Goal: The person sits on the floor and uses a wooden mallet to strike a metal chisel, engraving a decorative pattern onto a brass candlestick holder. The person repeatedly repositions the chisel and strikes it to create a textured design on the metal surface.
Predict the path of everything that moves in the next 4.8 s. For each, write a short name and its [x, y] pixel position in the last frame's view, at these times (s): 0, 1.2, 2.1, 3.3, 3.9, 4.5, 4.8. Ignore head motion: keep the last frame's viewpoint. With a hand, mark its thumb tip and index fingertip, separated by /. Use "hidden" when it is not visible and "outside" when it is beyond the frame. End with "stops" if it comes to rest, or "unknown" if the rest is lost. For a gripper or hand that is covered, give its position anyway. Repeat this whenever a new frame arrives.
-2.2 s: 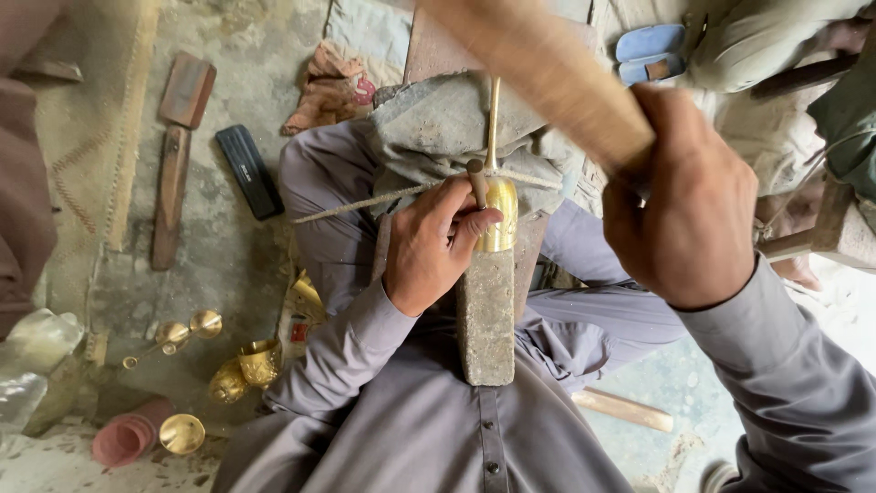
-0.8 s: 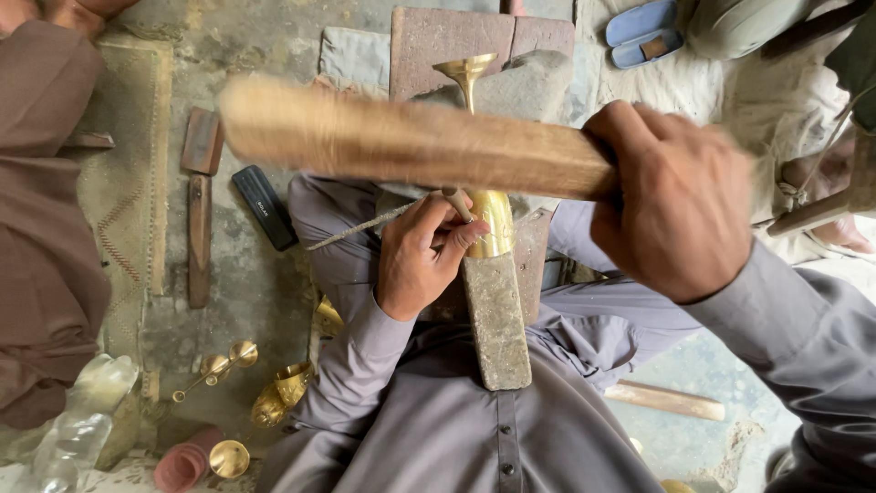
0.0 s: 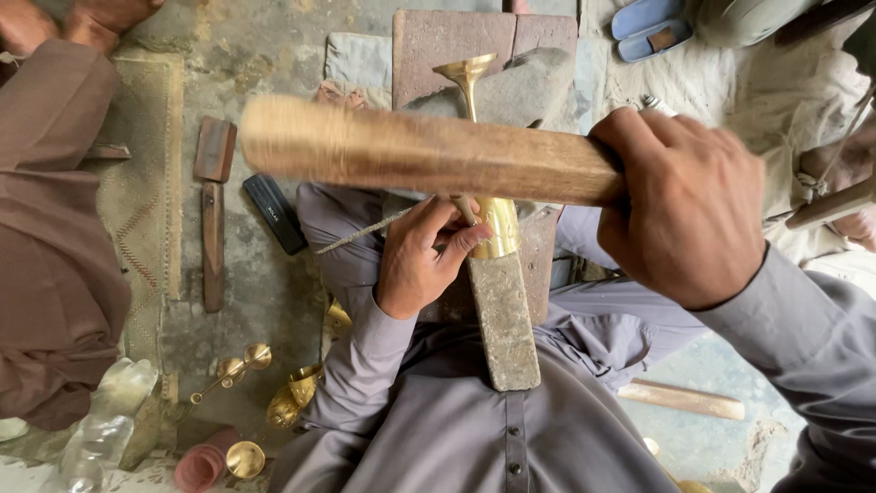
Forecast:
wooden mallet stick: [493, 159] [628, 225] [735, 190] [696, 187] [748, 171] [669, 209] [688, 192]
metal chisel: [467, 211] [510, 205] [551, 210] [546, 212] [540, 208] stops
left hand: [490, 227]/[473, 211] [521, 237]/[514, 198] [544, 243]/[550, 196] [541, 241]/[540, 198] [538, 244]/[536, 197] [535, 243]/[530, 197] [534, 243]/[530, 201]
right hand: [635, 167]/[623, 148] [601, 265]/[627, 255] [647, 240]/[659, 232] [649, 221]/[671, 204] [656, 224]/[671, 187] [691, 216]/[678, 183] [678, 221]/[687, 180]

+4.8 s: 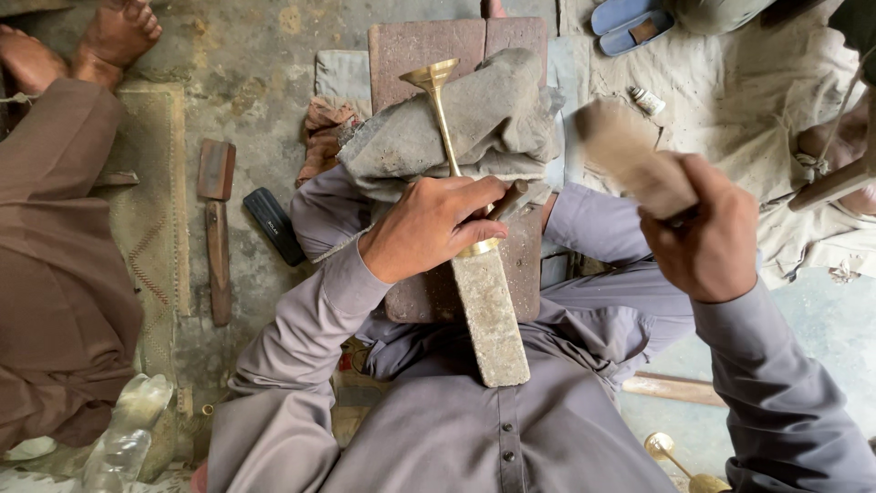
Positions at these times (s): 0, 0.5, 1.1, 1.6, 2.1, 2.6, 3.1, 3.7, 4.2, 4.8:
wooden mallet stick: [654, 175] [649, 187] [656, 156] [652, 192] [643, 125] [580, 157] [558, 127] [558, 91] [574, 57] [577, 117]
metal chisel: [505, 203] [498, 203] [492, 200] [489, 198] [465, 190] [467, 191] [462, 188] [463, 176] stops
left hand: [506, 236]/[499, 195] [506, 230]/[498, 190] [503, 228]/[489, 192] [495, 226]/[483, 194] [484, 217]/[474, 177] [485, 220]/[471, 189] [481, 219]/[465, 189] [480, 210]/[460, 185] [482, 206]/[461, 185] [484, 204]/[462, 183]
right hand: [649, 204]/[651, 164] [674, 204]/[656, 168] [625, 197]/[645, 171] [670, 207]/[670, 189] [612, 226]/[668, 129] [641, 180]/[617, 129] [631, 177]/[616, 115] [611, 149]/[590, 88] [596, 150]/[610, 90] [621, 143]/[592, 96]

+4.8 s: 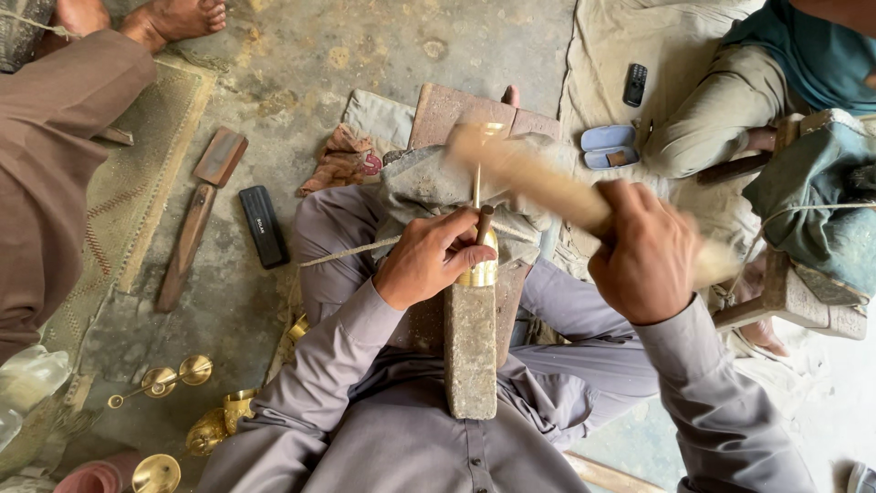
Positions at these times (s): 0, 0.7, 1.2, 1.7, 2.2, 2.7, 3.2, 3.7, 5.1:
wooden mallet stick: [586, 205] [569, 188] [561, 172] [480, 221] [494, 219] [505, 216] [501, 220] [561, 252] [562, 121]
metal chisel: [483, 225] [479, 220] [478, 223] [414, 240] [534, 413] [540, 406] [533, 414] hidden [466, 209]
left hand: [494, 254]/[479, 233] [494, 248]/[477, 227] [493, 248]/[478, 223] [421, 243]/[426, 246] [530, 412]/[525, 401] [536, 406]/[529, 395] [529, 415]/[523, 403] [446, 301]/[442, 283] [476, 232]/[465, 190]
right hand: [615, 234]/[602, 194] [600, 215]/[596, 170] [603, 219]/[605, 185] [460, 277]/[512, 263] [464, 265]/[518, 253] [474, 262]/[523, 247] [468, 266]/[515, 247] [523, 281]/[543, 265] [583, 189]/[604, 143]

